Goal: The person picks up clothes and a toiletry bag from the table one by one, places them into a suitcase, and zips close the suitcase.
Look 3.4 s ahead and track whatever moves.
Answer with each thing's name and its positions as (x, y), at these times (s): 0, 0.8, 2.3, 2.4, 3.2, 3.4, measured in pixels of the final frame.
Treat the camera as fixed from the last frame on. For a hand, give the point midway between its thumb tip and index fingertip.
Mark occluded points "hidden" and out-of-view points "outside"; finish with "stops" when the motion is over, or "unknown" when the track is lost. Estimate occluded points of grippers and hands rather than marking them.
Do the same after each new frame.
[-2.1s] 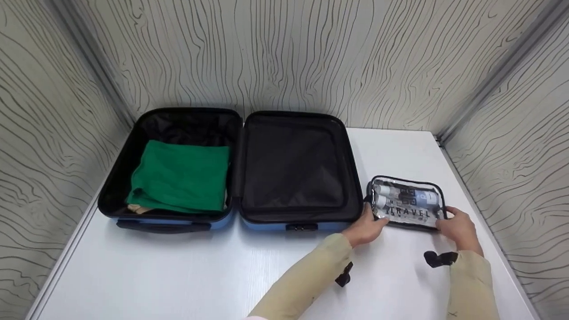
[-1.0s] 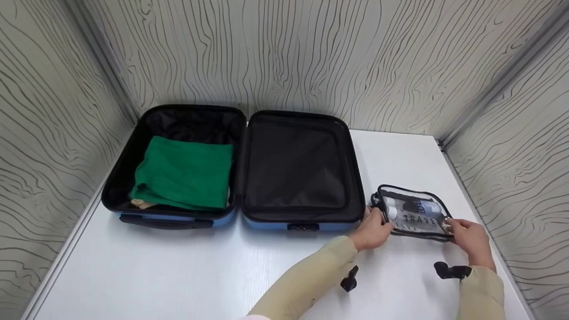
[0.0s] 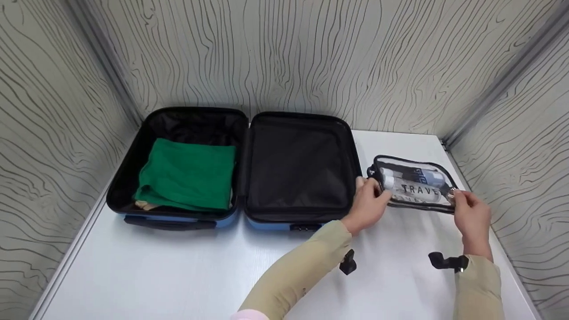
clear travel toiletry bag: (413, 184) (386, 165) (335, 144) (333, 141) (325, 120) hidden
left hand: (390, 202) (356, 177) (306, 152) (305, 150) (294, 131) unknown
right hand: (461, 198) (431, 180) (378, 159) (376, 158) (368, 138) unknown

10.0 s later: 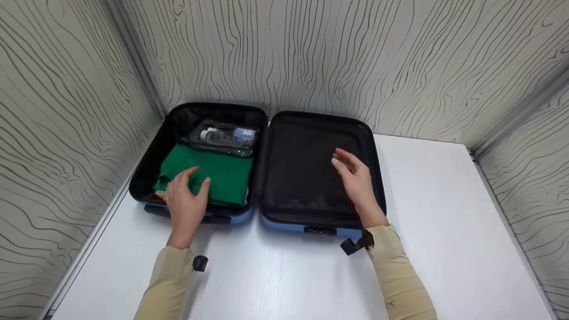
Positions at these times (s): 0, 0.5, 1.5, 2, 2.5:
left hand: (211, 180) (180, 195) (163, 208) (164, 209) unknown
right hand: (341, 163) (361, 173) (387, 189) (378, 206) unknown

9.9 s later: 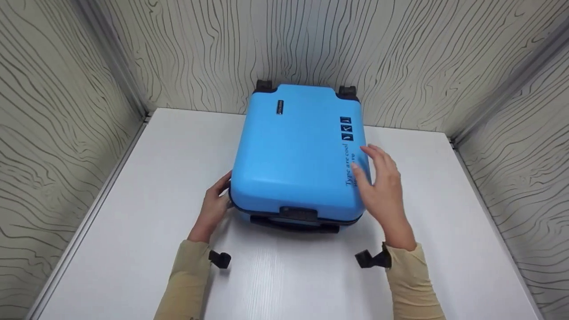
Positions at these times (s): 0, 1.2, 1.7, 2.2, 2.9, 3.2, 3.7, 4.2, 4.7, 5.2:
blue hard-shell suitcase: (300, 156) (303, 157) (302, 157) (302, 157) (303, 157) (303, 158) (304, 158) (302, 157) (303, 157) (307, 166)
left hand: (243, 187) (267, 172) (304, 191) (309, 191) (307, 194) (307, 194) (307, 194) (307, 194) (307, 191) (290, 171)
right hand: (363, 163) (372, 199) (373, 203) (373, 208) (372, 228) (369, 235) (348, 242) (320, 240) (302, 239) (308, 258)

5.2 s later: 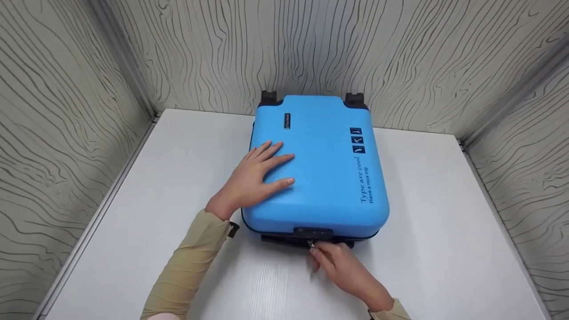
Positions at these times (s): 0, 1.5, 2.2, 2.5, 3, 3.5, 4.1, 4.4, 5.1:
blue hard-shell suitcase: (315, 170) (301, 167) (305, 158) (308, 157) (313, 155) (318, 152) stops
left hand: (298, 175) (319, 216) (341, 194) (344, 193) unknown
right hand: (316, 263) (377, 207) (380, 194) (381, 206) (385, 217) (391, 228) (365, 239) (347, 233) (333, 229)

